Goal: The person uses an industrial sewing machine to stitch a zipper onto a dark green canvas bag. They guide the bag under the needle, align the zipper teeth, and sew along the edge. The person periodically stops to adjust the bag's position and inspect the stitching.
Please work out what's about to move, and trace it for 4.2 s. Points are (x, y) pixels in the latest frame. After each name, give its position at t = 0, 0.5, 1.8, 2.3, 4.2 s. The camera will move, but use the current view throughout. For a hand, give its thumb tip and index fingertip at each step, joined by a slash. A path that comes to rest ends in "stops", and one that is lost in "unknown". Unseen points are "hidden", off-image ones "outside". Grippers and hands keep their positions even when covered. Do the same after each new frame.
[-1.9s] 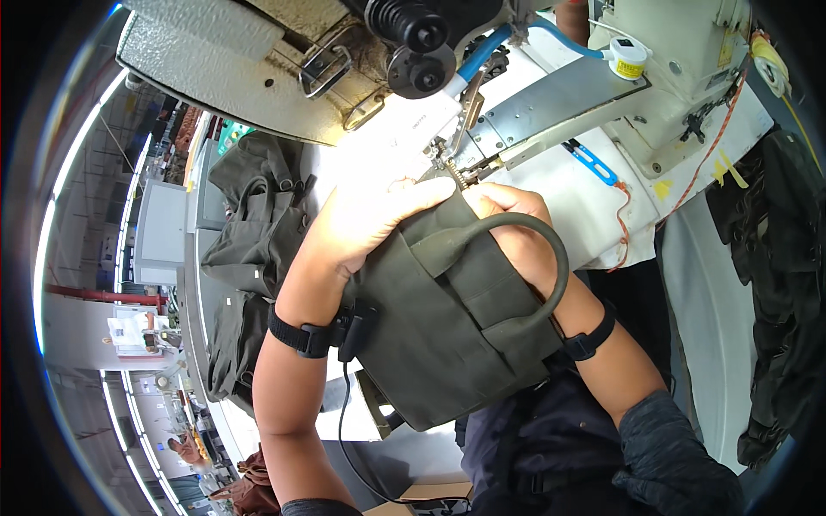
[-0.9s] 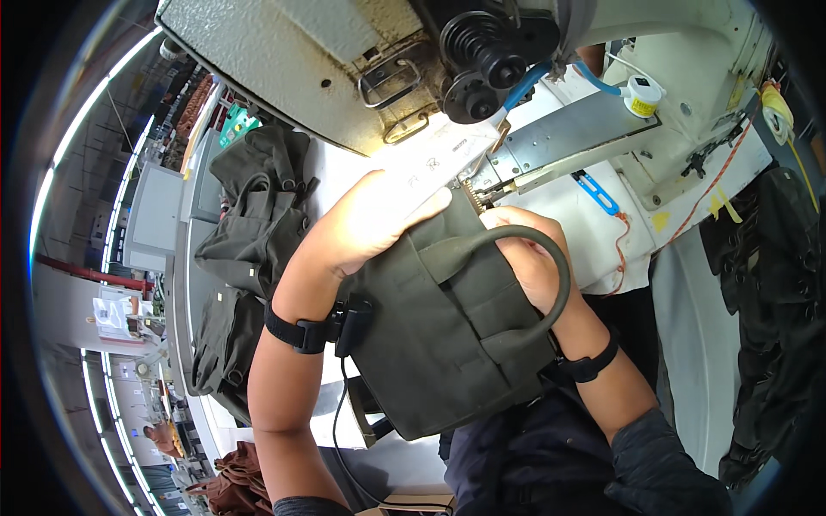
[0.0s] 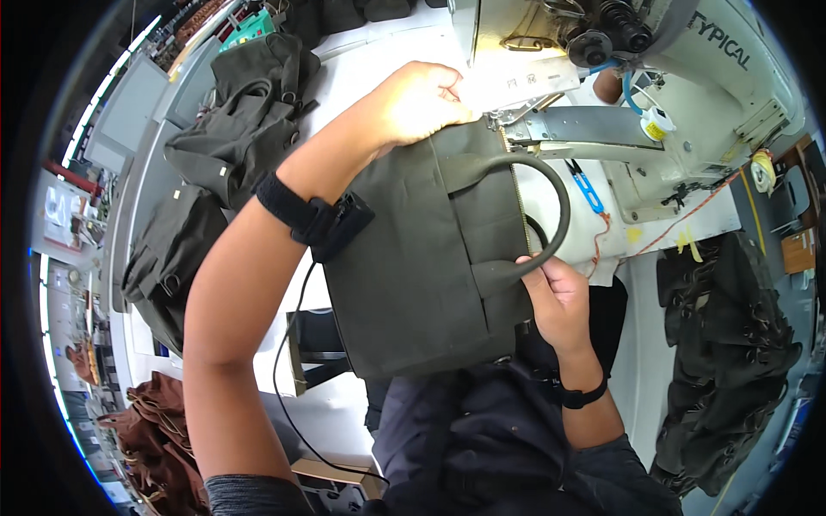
dark green canvas bag with zipper: (426, 255) (444, 274) (446, 245) (466, 243) (438, 228)
left hand: (472, 117)/(474, 112) (476, 147)/(476, 131) (467, 340)/(492, 320) (483, 268)/(505, 221) (527, 351)/(515, 286)
right hand: (520, 263)/(512, 266) (542, 294)/(536, 313) (500, 308)/(492, 338) (505, 308)/(508, 338) (509, 335)/(513, 369)

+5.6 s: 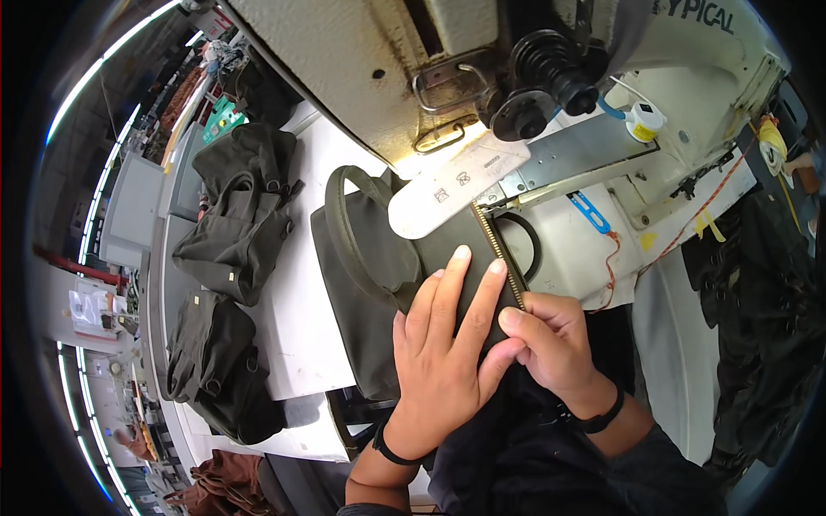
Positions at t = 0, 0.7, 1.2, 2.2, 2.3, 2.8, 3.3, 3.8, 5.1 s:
dark green canvas bag with zipper: (407, 277) (394, 263) (375, 253) (387, 234) (387, 236) (398, 238) (399, 222) (416, 210) (437, 244)
left hand: (523, 336)/(496, 269) (511, 314)/(484, 245) (499, 289)/(469, 225) (474, 274)/(450, 212) (473, 275)/(447, 210) (467, 266)/(444, 215) (467, 268)/(437, 212) (437, 263)/(445, 211) (418, 236)/(427, 197)
right hand: (505, 314)/(525, 347) (496, 289)/(505, 326) (485, 262)/(499, 298) (483, 232)/(483, 249) (483, 232)/(479, 248) (462, 237)/(461, 249) (485, 232)/(478, 258) (477, 242)/(485, 260) (461, 247)/(468, 264)

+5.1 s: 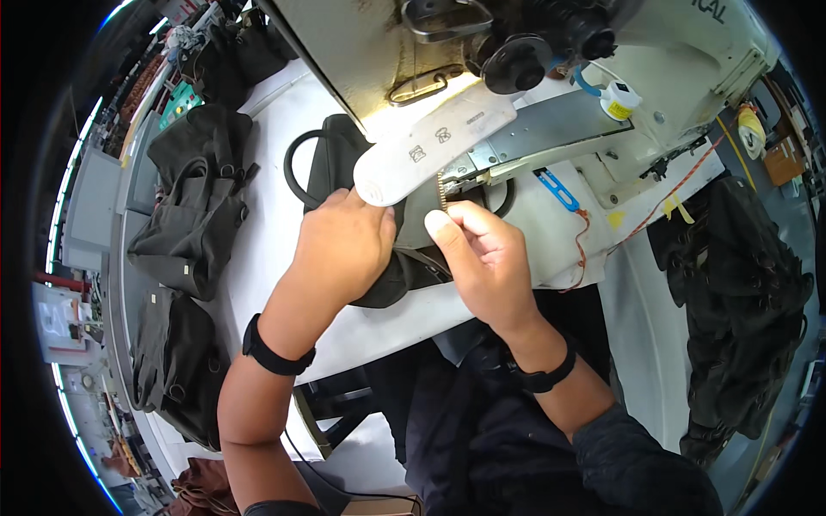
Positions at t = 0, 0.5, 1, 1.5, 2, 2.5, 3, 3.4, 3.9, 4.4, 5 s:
dark green canvas bag with zipper: (400, 222) (400, 220) (403, 218) (388, 211) (401, 216) (407, 208) (426, 230) (428, 225) (439, 230) (421, 228) (363, 192)
left hand: (379, 214)/(389, 174) (389, 230)/(382, 205) (389, 193)/(390, 160) (372, 196)/(370, 172) (393, 190)/(387, 167) (407, 183)/(401, 171) (414, 179)/(407, 183) (410, 184)/(411, 181) (416, 185)/(413, 187) (398, 187)/(398, 189) (430, 237)/(416, 176)
right hand: (428, 223)/(435, 241) (441, 215)/(452, 226) (427, 224)/(434, 249) (418, 216)/(433, 246) (404, 215)/(416, 230) (396, 222)/(408, 231) (419, 225)/(435, 237) (464, 181)/(462, 180) (458, 138)/(453, 160) (445, 143)/(453, 163) (451, 141)/(446, 152)

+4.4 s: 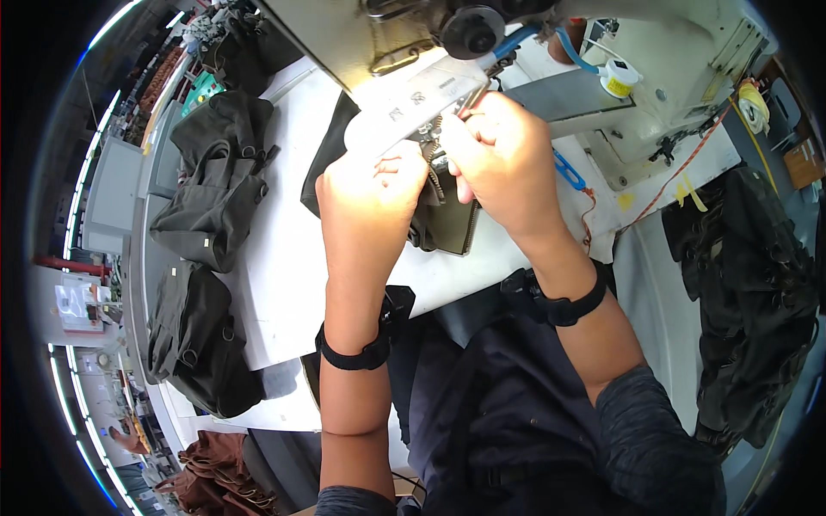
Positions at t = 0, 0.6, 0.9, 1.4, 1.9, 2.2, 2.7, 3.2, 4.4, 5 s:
dark green canvas bag with zipper: (426, 200) (371, 166) (364, 165) (367, 179) (405, 198) (384, 197) (393, 194) (397, 204) (365, 191) (365, 185)
left hand: (404, 161)/(405, 163) (434, 209)/(419, 150) (400, 199)/(411, 142) (426, 216)/(426, 158) (400, 175)/(404, 143) (384, 141)/(414, 99) (403, 131)/(415, 111) (403, 122)/(403, 96) (436, 214)/(431, 160) (428, 214)/(431, 163)
right hand: (445, 119)/(454, 138) (450, 117)/(447, 128) (453, 119)/(450, 132) (454, 116)/(455, 135) (451, 124)/(445, 135) (450, 124)/(452, 141) (450, 124)/(457, 142) (450, 120)/(459, 144) (456, 179)/(452, 213) (449, 192)/(452, 212)

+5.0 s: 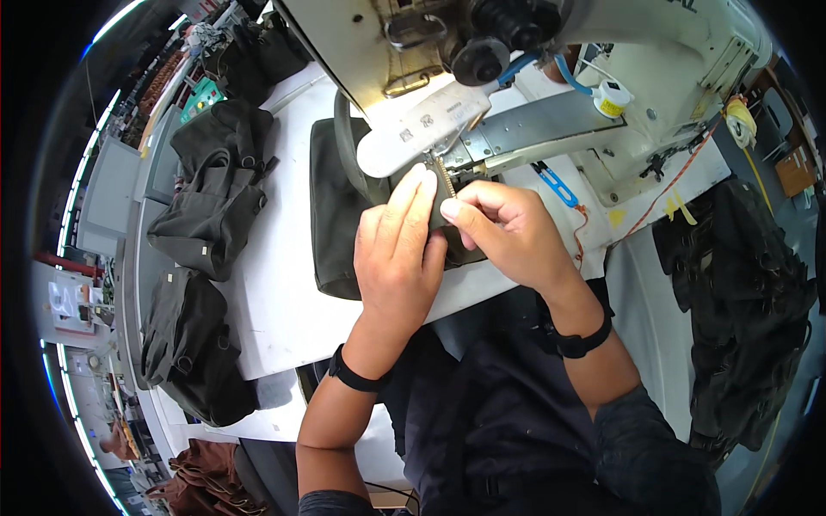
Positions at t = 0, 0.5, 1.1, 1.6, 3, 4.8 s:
dark green canvas bag with zipper: (368, 200) (359, 204) (361, 200) (355, 188) (347, 192) (404, 289)
left hand: (427, 230)/(432, 180) (432, 229)/(433, 184) (435, 226)/(425, 179) (429, 206)/(419, 181) (409, 174)/(412, 162) (411, 198)/(389, 177)
right hand: (449, 209)/(450, 228) (449, 211)/(445, 221) (448, 204)/(446, 214) (444, 180)/(435, 193) (448, 141)/(447, 161) (553, 201)/(545, 173)

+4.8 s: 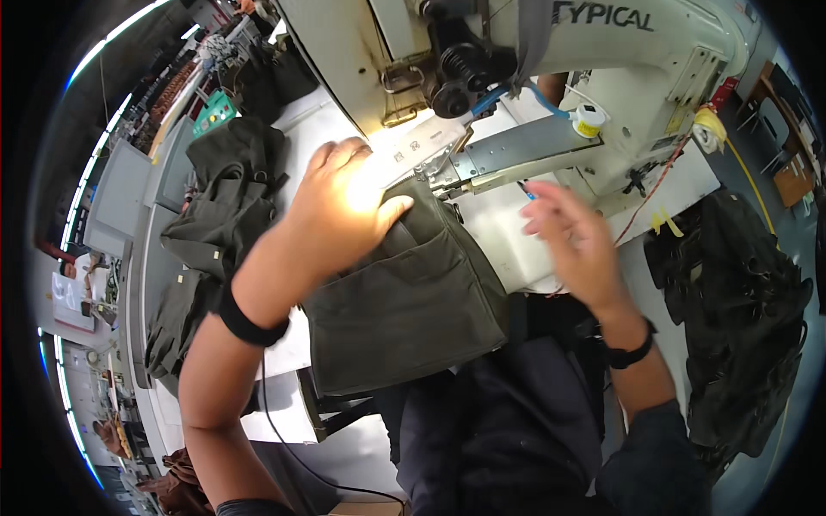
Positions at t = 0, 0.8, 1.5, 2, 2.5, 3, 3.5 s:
dark green canvas bag with zipper: (403, 290) (407, 299) (408, 297) (416, 291) (422, 294) (426, 295) (428, 299)
left hand: (411, 210)/(393, 192) (416, 193)/(431, 179) (418, 191)/(428, 177) (419, 190)/(426, 175) (418, 182)/(424, 172) (416, 186)/(421, 173) (418, 190)/(424, 170)
right hand: (536, 215)/(531, 190) (711, 6)/(713, 21) (734, 22)/(727, 21) unknown

